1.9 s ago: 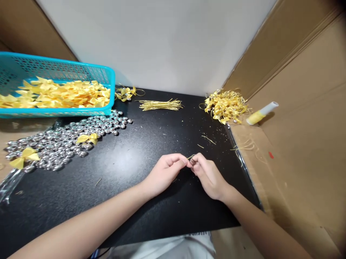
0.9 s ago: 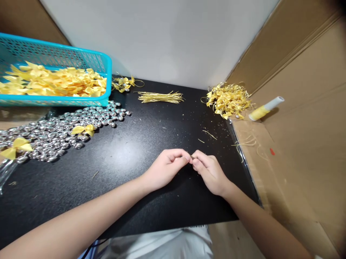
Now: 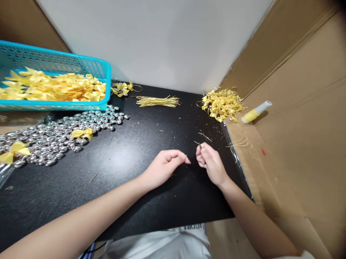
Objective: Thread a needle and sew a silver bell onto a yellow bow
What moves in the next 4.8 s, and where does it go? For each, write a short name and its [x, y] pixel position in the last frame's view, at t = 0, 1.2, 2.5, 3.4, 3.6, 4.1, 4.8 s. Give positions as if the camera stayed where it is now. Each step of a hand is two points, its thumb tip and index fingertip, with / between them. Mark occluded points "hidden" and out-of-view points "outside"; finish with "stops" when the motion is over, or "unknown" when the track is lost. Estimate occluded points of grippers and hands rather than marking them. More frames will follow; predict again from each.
pink-handled thread snips: [201, 147] [190, 160] [196, 168] [234, 156] [257, 164] [274, 164] [278, 172]
needle with gold thread: [187, 156] [187, 158] [179, 155] hidden hidden [123, 157] hidden
left hand: [185, 157]/[189, 166] [186, 160]/[188, 169] [173, 146]/[172, 152] [119, 106]/[115, 114] [122, 107]/[121, 116] [139, 71]/[133, 86] [190, 212]/[180, 211]
right hand: [198, 150]/[196, 159] [189, 161]/[188, 168] [194, 150]/[190, 163] [236, 144]/[226, 149] [251, 161]/[247, 157] [269, 160]/[263, 157] [166, 159]/[164, 166]

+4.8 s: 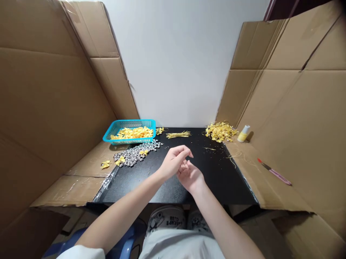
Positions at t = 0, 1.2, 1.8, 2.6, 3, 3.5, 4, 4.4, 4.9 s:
needle with gold thread: hidden [189, 145] [193, 136] [205, 136] [199, 139] [201, 139] [200, 137] [194, 150] [194, 158]
left hand: [191, 150]/[190, 157] [179, 145]/[181, 142] [186, 150]/[187, 158] [187, 156]/[188, 158] [198, 152]/[199, 151] [195, 145]/[195, 152] [155, 151]/[155, 149] [160, 149]/[160, 147] [145, 142]/[142, 142]
right hand: [185, 158]/[184, 157] [184, 135]/[182, 135] [201, 116]/[200, 117] [203, 120]/[202, 120] [199, 121]/[199, 122] [200, 122]/[199, 122] [195, 126]/[196, 125] [194, 138]/[195, 140] [196, 148]/[196, 151]

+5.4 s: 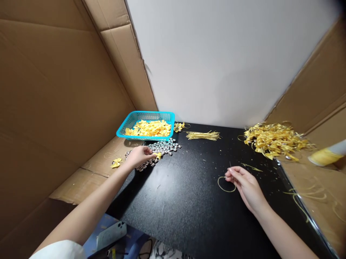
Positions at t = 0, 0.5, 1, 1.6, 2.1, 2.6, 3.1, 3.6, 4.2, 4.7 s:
needle with gold thread: [224, 185] [226, 184] [224, 183] [220, 178] [222, 184] [222, 175] [220, 176] [220, 177] [221, 178] [222, 185]
yellow ribbon bow: [158, 155] [158, 154] [179, 158] [216, 174] [218, 174] [217, 179] [215, 176] [211, 170] [212, 172] [212, 173]
left hand: [158, 155]/[151, 156] [156, 155]/[152, 156] [175, 157]/[172, 159] [214, 173]/[209, 167] [216, 178]/[212, 179] [216, 181]/[214, 183] [213, 172]/[207, 188] [212, 172]/[207, 178] [214, 177]/[208, 175] [213, 178]/[208, 178]
right hand: [229, 169]/[228, 171] [230, 169]/[229, 171] [223, 172]/[222, 175] [216, 176]/[215, 178] [219, 176]/[218, 179] [219, 182]/[216, 184] [224, 188]/[212, 185] [221, 184]/[216, 183] [221, 182]/[218, 184] [221, 180]/[221, 183]

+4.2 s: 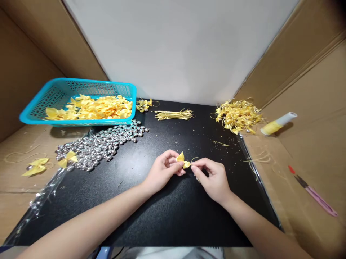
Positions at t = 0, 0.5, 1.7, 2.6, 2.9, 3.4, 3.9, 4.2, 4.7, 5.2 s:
needle with gold thread: [194, 163] [195, 170] [192, 162] [192, 163] [191, 168] stops
yellow ribbon bow: [183, 160] [184, 161] [186, 163] [188, 165] stops
left hand: [187, 163]/[180, 160] [185, 164]/[180, 164] [187, 162]/[181, 162] [190, 169]/[182, 167] [189, 168]/[180, 167] [188, 167]/[181, 168] [187, 168]/[182, 169] [187, 168]/[182, 169] [185, 169]/[184, 171] [183, 170]/[183, 174]
right hand: [193, 167]/[190, 170] [194, 164]/[193, 168] [190, 173]/[198, 185] [191, 174]/[199, 187] stops

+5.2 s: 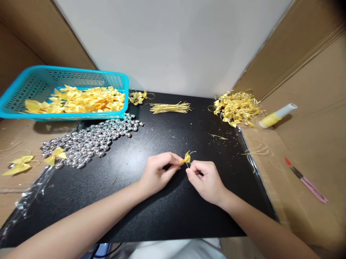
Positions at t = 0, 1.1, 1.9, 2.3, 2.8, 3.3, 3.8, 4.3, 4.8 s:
needle with gold thread: [188, 163] [187, 164] [187, 164] [187, 164] [187, 164] [187, 165] [187, 165] [191, 155] [191, 155]
left hand: [180, 165]/[180, 169] [177, 163]/[182, 169] [178, 164]/[182, 172] [182, 164]/[182, 158] [183, 162]/[180, 164] [182, 163]/[180, 164] [181, 164]/[180, 167] stops
right hand: [189, 170]/[199, 181] [188, 169]/[198, 181] [188, 169]/[195, 183] [188, 168]/[197, 182] [188, 170]/[199, 183] [188, 170]/[199, 183] [188, 170]/[197, 183] [187, 167]/[195, 179] [185, 169]/[186, 178]

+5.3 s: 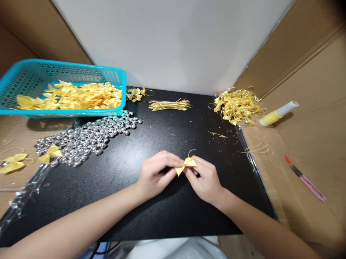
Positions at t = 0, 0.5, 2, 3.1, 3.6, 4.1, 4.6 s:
needle with gold thread: [190, 153] [191, 162] [203, 153] [188, 165] [179, 167] [179, 164] [179, 161]
yellow ribbon bow: [185, 165] [184, 161] [185, 158] [179, 166] [177, 166] [177, 161] [177, 161]
small silver bell: hidden hidden hidden [130, 149] [173, 153] [178, 152] [176, 153]
left hand: [180, 166]/[185, 170] [179, 162]/[184, 165] [179, 165]/[182, 163] [132, 155]/[134, 151] [172, 156]/[171, 150] [177, 157]/[177, 148] [178, 160]/[176, 153]
right hand: [185, 166]/[187, 177] [194, 156]/[191, 154] [228, 140]/[228, 131] [186, 157]/[188, 157] [175, 166]/[180, 166] stops

